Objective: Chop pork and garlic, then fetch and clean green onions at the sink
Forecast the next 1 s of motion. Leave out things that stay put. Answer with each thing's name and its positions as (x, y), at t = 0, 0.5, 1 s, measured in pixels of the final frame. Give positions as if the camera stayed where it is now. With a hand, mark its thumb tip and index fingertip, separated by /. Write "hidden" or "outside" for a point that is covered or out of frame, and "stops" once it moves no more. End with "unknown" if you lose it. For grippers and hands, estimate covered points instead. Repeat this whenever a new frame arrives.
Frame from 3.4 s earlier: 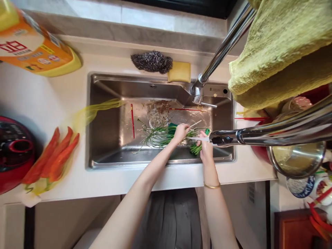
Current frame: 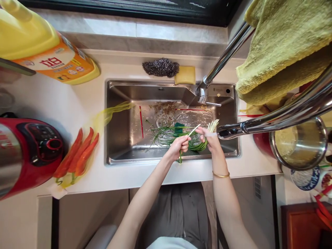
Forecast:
bunch of green onions: (203, 140) (222, 141) (245, 141)
left hand: (188, 136)/(190, 140) (193, 134)/(195, 139) (202, 132)/(197, 139)

